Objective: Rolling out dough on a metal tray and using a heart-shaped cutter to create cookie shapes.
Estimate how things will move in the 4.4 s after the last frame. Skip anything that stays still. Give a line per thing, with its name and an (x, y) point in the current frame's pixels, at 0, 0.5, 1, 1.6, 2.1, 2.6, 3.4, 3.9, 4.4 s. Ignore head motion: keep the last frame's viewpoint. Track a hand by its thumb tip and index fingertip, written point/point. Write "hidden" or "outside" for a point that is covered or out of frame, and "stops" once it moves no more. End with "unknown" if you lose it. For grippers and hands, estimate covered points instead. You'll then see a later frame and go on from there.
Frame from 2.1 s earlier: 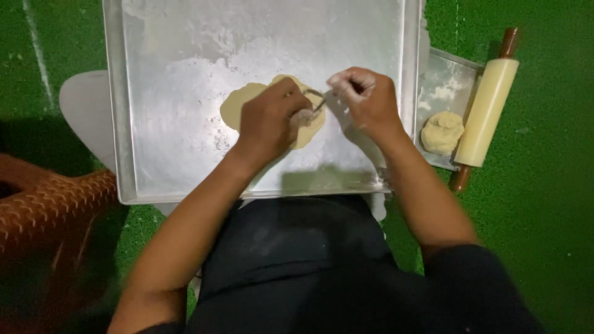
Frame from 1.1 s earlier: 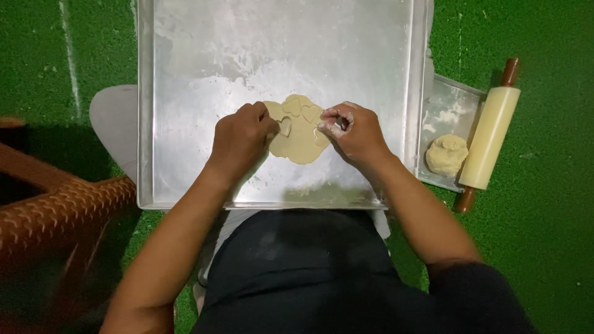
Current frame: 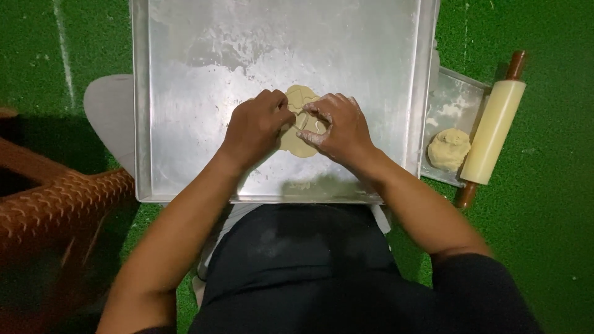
left hand: (285, 115)/(288, 122) (294, 125)/(298, 126) (297, 129)/(302, 127) (289, 110)/(292, 108) (297, 122)/(297, 111) (297, 123)/(297, 112) (294, 118)/(288, 119) (297, 128)/(296, 127) (293, 122)/(294, 124)
right hand: (303, 132)/(306, 110) (310, 130)/(310, 113) (308, 125)/(308, 112) (311, 122)/(311, 112) (311, 113)/(311, 114) stops

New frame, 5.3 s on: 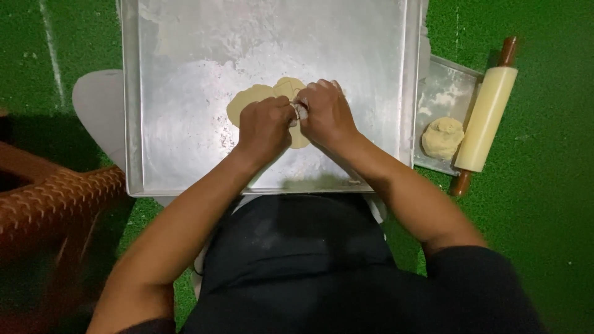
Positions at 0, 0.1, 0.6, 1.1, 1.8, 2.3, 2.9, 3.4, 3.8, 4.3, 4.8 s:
metal heart-shaped cookie cutter: (295, 111) (293, 110) (293, 109) (273, 94) (275, 107) (274, 105) stops
left hand: (283, 117)/(290, 120) (278, 116)/(287, 117) (282, 119)/(288, 120) (264, 107)/(271, 100) (266, 115)/(268, 110) (269, 115)/(269, 109) (263, 107)/(262, 101) (268, 111)/(266, 99) (271, 109)/(268, 104) (259, 108)/(257, 123) (257, 108)/(267, 116)
right hand: (301, 106)/(300, 108) (302, 108)/(302, 109) (303, 104)/(303, 107) (286, 89)/(282, 88) (293, 95)/(291, 89) (287, 104)/(286, 102) (292, 97)/(287, 92) (284, 99)/(285, 100) (287, 98)/(291, 104) (288, 95)/(283, 105) (293, 97)/(290, 104)

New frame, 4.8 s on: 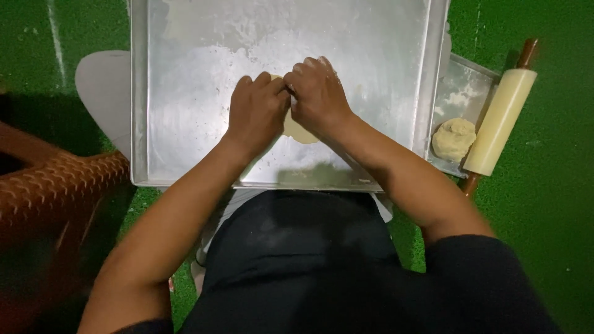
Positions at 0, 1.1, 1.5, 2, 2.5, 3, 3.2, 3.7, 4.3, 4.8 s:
metal heart-shaped cookie cutter: (287, 94) (285, 91) (286, 85) (297, 88) (292, 83) (292, 80) (289, 68) (286, 38) (284, 85) (262, 85)
heart-shaped dough piece: hidden hidden (286, 86) (296, 90) (289, 104) hidden hidden hidden (278, 50) (278, 50)
left hand: (267, 100)/(277, 109) (250, 101)/(267, 103) (266, 93)/(275, 90) (272, 68)/(295, 82) (289, 94)/(294, 76) (286, 90)/(289, 80) (277, 80)/(266, 104) (263, 49)/(265, 62) (276, 89)/(276, 95) (249, 87)/(253, 85)
right hand: (306, 90)/(302, 97) (300, 85)/(299, 96) (292, 74)/(287, 74) (304, 75)/(298, 77) (295, 87)/(292, 76) (295, 83)/(295, 77) (293, 69)/(290, 65) (285, 40)/(287, 22) (290, 79)/(288, 59) (290, 77)/(285, 67)

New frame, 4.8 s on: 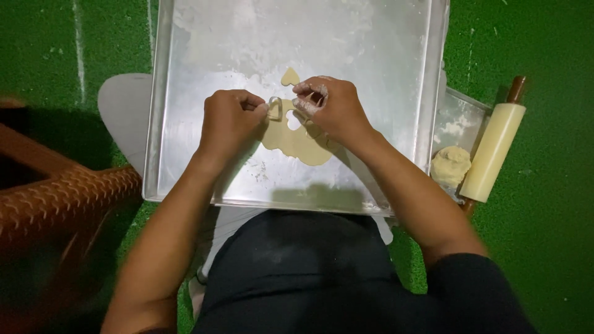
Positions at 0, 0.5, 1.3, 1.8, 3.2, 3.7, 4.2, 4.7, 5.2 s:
left hand: (262, 109)/(265, 108) (263, 106)/(266, 107) (267, 105)/(270, 107) (261, 104)/(264, 96) (265, 100)/(271, 106) (267, 108)/(267, 114) (263, 112)/(261, 118) stops
right hand: (300, 102)/(296, 93) (295, 103)/(290, 99) (293, 101)/(290, 97) (292, 101)/(289, 96) (294, 96)/(289, 92) (289, 104)/(284, 110) (295, 104)/(299, 114) (293, 104)/(294, 114) (290, 101)/(290, 111)

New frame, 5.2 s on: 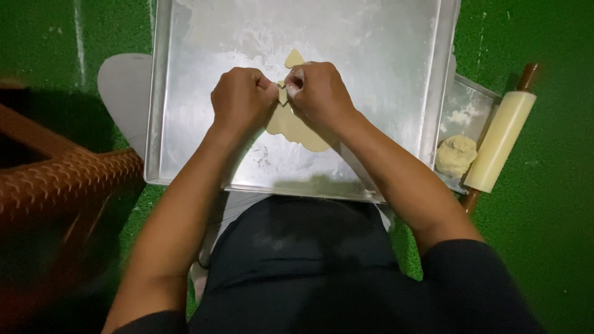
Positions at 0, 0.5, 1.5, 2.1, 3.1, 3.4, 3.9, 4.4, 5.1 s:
metal heart-shaped cookie cutter: (282, 94) (291, 78) (277, 43) (309, 119) (320, 137) (323, 137) stops
heart-shaped dough piece: hidden (291, 79) (258, 43) (262, 49) stops
left hand: (263, 95)/(267, 103) (274, 57)/(274, 61) (282, 43)/(258, 23) (286, 101)/(288, 89) (308, 146)/(310, 139) (310, 143)/(310, 136) (309, 139)/(311, 128) stops
right hand: (295, 85)/(294, 95) (306, 71)/(301, 72) (292, 41)/(290, 42) (320, 110)/(319, 110) (333, 135)/(333, 135) (339, 125)/(340, 121) (332, 145)/(335, 130) stops

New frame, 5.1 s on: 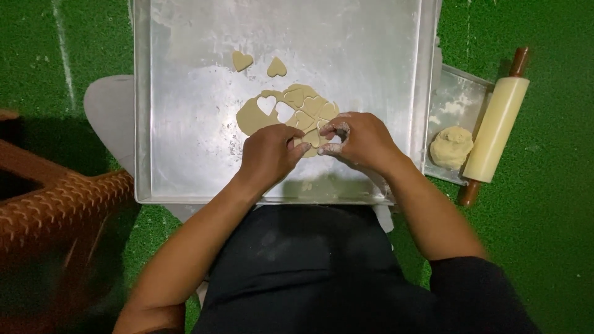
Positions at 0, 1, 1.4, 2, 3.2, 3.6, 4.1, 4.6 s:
metal heart-shaped cookie cutter: (312, 139) (312, 137) (311, 139) (312, 138) (311, 138) (311, 136) (313, 137) (316, 122)
left hand: (299, 145)/(300, 134) (296, 138)/(299, 133) (298, 140)/(298, 138) (301, 138)/(298, 141) (304, 137)/(299, 142) (303, 134)/(298, 140) (302, 135)/(298, 142) (303, 119)/(304, 120)
right hand: (323, 150)/(326, 136) (319, 132)/(318, 124) (315, 134)/(316, 132) (321, 143)/(325, 147) (315, 141)/(322, 145) (312, 142)/(320, 143) (315, 147)/(322, 145) (331, 121)/(335, 133)

